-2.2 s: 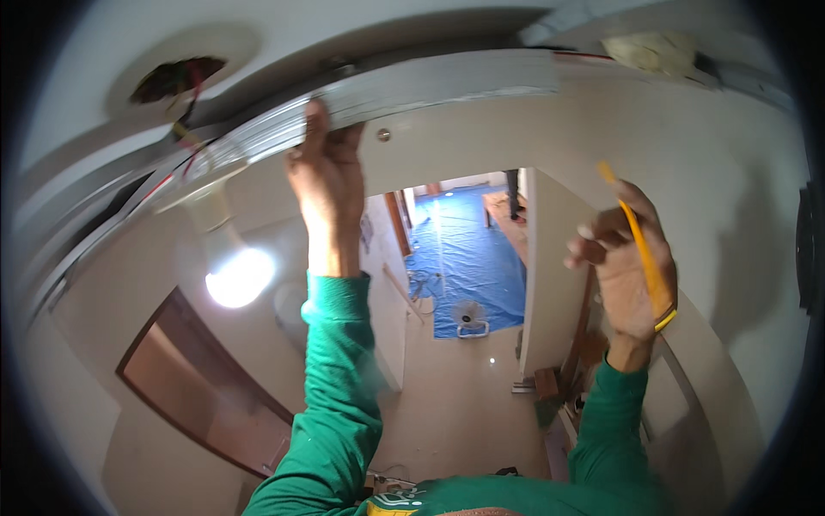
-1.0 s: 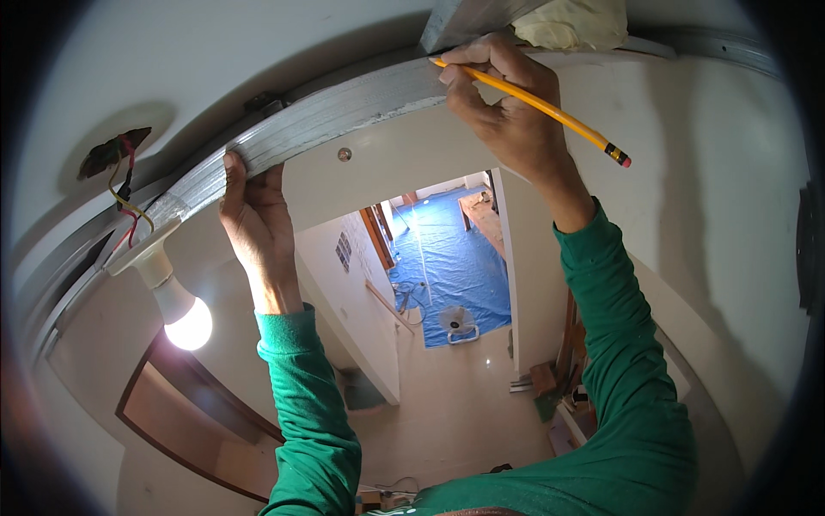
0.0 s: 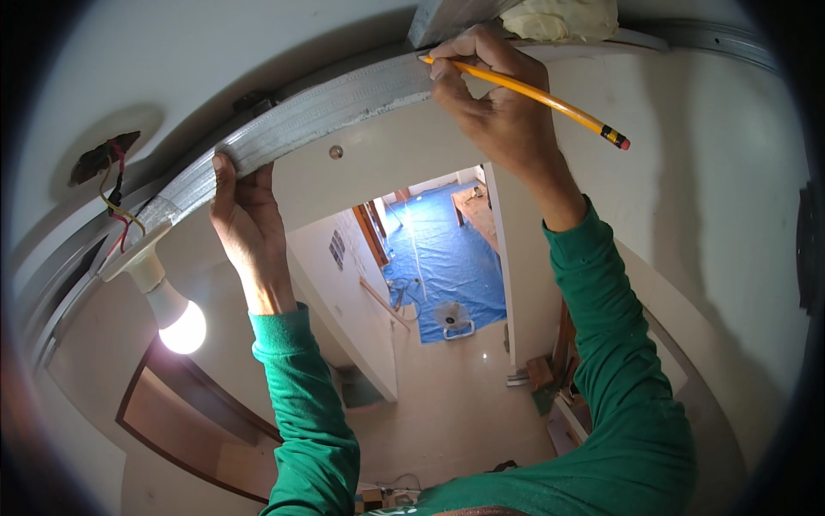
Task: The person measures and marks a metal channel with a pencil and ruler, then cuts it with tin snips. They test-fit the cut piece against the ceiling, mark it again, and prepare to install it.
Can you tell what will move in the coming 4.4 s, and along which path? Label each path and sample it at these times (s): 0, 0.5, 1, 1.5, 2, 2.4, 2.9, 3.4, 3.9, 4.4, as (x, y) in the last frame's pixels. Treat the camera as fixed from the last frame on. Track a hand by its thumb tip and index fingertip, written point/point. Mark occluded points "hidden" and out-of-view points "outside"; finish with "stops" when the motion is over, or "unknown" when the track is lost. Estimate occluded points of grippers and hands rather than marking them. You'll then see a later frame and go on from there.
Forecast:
silver metal channel: (286, 126) (275, 134) (249, 141) (248, 139) (264, 132) (268, 126) (274, 123) (268, 127) (280, 120) (263, 129)
yellow pencil: (531, 93) (541, 84) (279, 162) (203, 112) (251, 101) (232, 107) (200, 132) (204, 131) (217, 125) (192, 153)
left hand: (214, 161)/(229, 149) (223, 164)/(232, 146) (251, 145)/(263, 140) (285, 130)/(296, 121) (329, 138)/(336, 124) (342, 137)/(341, 126) (347, 139)/(350, 129) (335, 151)/(330, 139) (353, 138)/(352, 126) (333, 141)/(342, 129)
right hand: (432, 72)/(444, 62) (451, 66)/(452, 63) (222, 175)/(213, 167) (185, 152)/(186, 142) (253, 142)/(238, 127) (250, 142)/(217, 146) (203, 160)/(193, 153) (213, 167)/(198, 160) (235, 159)/(202, 157) (204, 183)/(190, 171)

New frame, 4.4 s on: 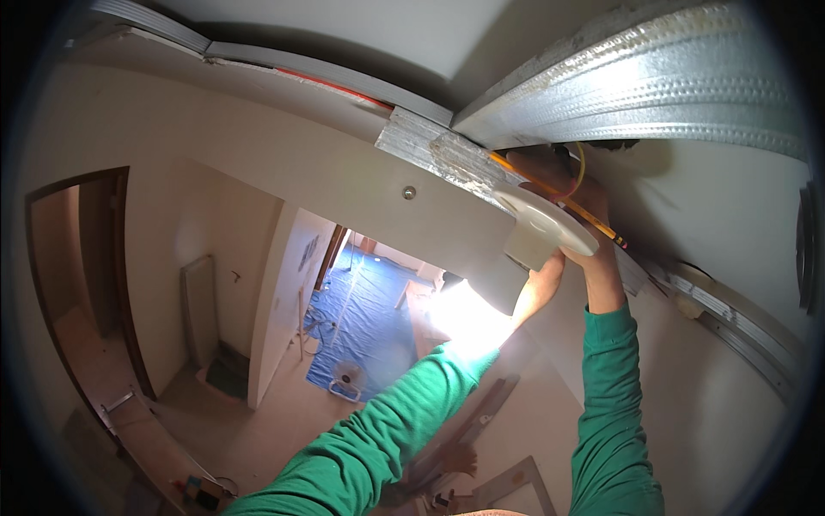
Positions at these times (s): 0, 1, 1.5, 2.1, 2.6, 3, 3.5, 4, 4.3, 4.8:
silver metal channel: (492, 177) (487, 175) (486, 173) (470, 170) (486, 189) (392, 346) (250, 462) (229, 489) (224, 502) outside
yellow pencil: (562, 199) (554, 195) (554, 193) (546, 190) (613, 232) (567, 378) (403, 427) (366, 443) (354, 479) outside
left hand: (542, 248)/(548, 244) (542, 245)/(548, 241) (542, 244)/(547, 240) (538, 245)/(540, 242) (554, 236)/(551, 236) (421, 357)/(417, 347) (268, 451)/(236, 438) (243, 487)/(218, 472) (234, 509)/(212, 501) outside
right hand: (533, 215)/(531, 192) (536, 230)/(535, 211) (538, 230)/(539, 211) (531, 216)/(532, 201) (585, 221)/(582, 199) (558, 374)/(547, 354) (383, 435)/(379, 435) (355, 452)/(359, 461) (349, 487)/(346, 492) outside

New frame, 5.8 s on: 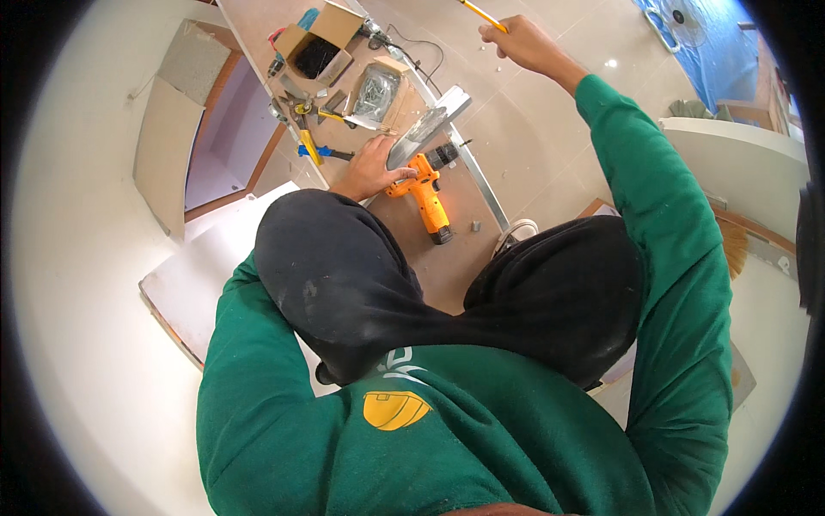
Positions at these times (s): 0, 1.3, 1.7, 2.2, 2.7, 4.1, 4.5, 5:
silver metal channel: (400, 152) (388, 157) (388, 157) (388, 157) (388, 157) (318, 56) (322, 11) (304, 40)
yellow pencil: (485, 15) (488, 59) (485, 59) (465, 40) (285, 95) outside outside outside
steel try square ruler: (313, 102) (313, 102) (313, 102) (306, 110) (297, 61) outside outside outside
yellow-handled tin snips: (305, 133) (314, 140) (336, 144) (328, 149) (328, 149) (328, 149) hidden hidden
left hand: (413, 171)/(397, 137) (322, 141)/(318, 122) (338, 139)/(336, 125) (322, 125)/(312, 114) (315, 80)/(298, 56) (356, 64)/(317, 8) (357, 23)/outside (395, 85)/(266, 3)
right hand: (482, 31)/(495, 46) (493, 68)/(512, 74) (490, 69)/(506, 74) (472, 50)/(487, 54) (329, 63)/(323, 38) outside outside outside/(408, 10)

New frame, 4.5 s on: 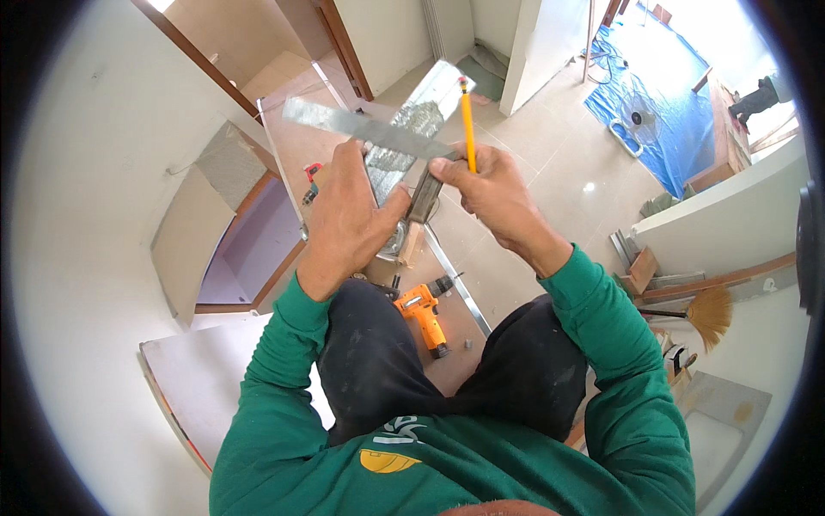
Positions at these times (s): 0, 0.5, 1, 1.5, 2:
silver metal channel: (384, 174) (379, 192) (389, 191) stops
yellow pencil: (469, 135) (461, 148) stops
left hand: (399, 184)/(364, 140) (421, 224)/(356, 162) (420, 227)/(379, 156) (419, 233)/(400, 160) (421, 230)/(399, 156)
right hand: (431, 160)/(441, 170) (422, 170)/(428, 180) (425, 177)/(428, 186) (421, 183)/(431, 201) (422, 181)/(433, 197)

